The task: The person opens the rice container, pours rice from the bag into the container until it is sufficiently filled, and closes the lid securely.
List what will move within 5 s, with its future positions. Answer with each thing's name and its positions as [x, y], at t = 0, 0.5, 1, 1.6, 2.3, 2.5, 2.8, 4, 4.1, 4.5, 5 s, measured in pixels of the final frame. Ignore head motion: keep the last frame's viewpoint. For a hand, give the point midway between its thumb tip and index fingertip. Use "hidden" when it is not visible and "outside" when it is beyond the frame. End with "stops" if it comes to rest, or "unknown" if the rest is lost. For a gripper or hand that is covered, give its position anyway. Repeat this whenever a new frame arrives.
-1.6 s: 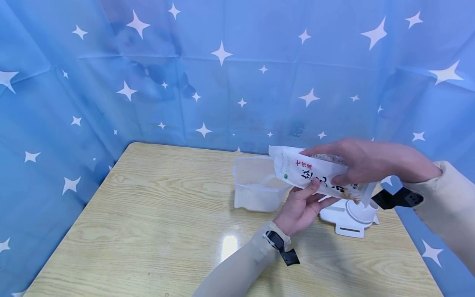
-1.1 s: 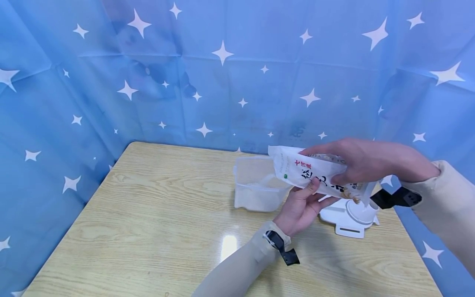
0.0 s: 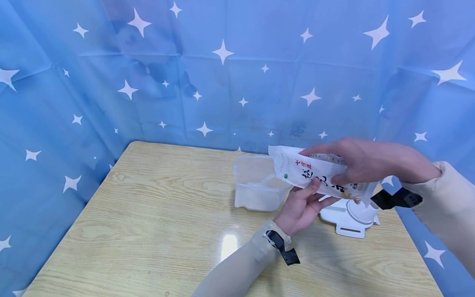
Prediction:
right hand: [323, 168] [323, 168] [322, 168] [322, 167] [323, 165] [323, 165] [324, 165] [326, 160] [326, 160] [335, 164] [338, 166]

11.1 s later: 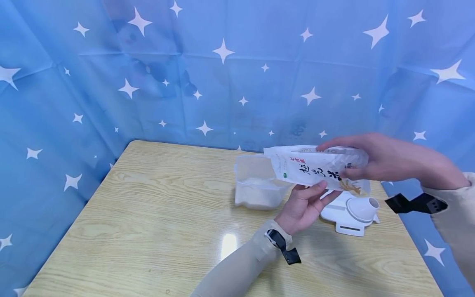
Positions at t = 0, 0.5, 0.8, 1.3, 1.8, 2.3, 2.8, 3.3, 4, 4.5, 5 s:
white printed rice bag: [318, 167] [318, 167] [318, 166] [317, 165] [313, 164] [309, 161] [310, 161] [311, 161] [311, 159] [310, 156] [307, 154]
left hand: [331, 174] [331, 174] [331, 174] [330, 173] [328, 171] [326, 169] [326, 169] [327, 170] [332, 173] [330, 188] [309, 182]
right hand: [334, 163] [334, 163] [335, 162] [335, 161] [332, 159] [332, 150] [344, 144] [349, 153] [347, 148] [336, 143] [325, 139]

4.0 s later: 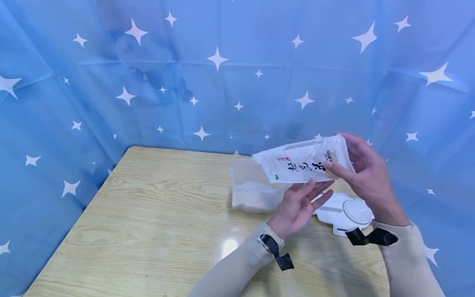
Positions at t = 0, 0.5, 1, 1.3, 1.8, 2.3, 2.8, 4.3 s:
white printed rice bag: [303, 161] [302, 158] [299, 156] [297, 156] [288, 158] [284, 156] [280, 155] [270, 154]
left hand: [324, 175] [323, 189] [301, 184] [283, 170] [276, 149] [278, 152] [274, 152] [263, 150]
right hand: [337, 150] [327, 145] [316, 141] [308, 140] [292, 142] [287, 141] [285, 141] [289, 149]

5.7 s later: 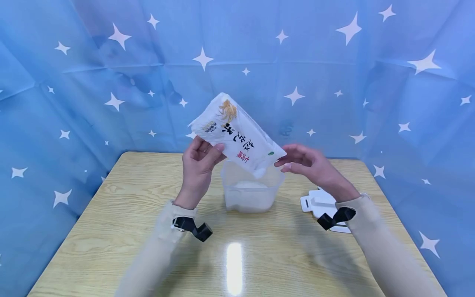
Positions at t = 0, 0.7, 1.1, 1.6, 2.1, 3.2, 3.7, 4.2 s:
white printed rice bag: [236, 135] [248, 138] [258, 143] [281, 137] [300, 146] [288, 209] [288, 244] [290, 255]
left hand: [225, 139] [236, 146] [248, 155] [241, 157] [227, 159] [242, 178] stops
right hand: [287, 159] [266, 161] [271, 152] [298, 141] [316, 143] [300, 198] [287, 230] [279, 238]

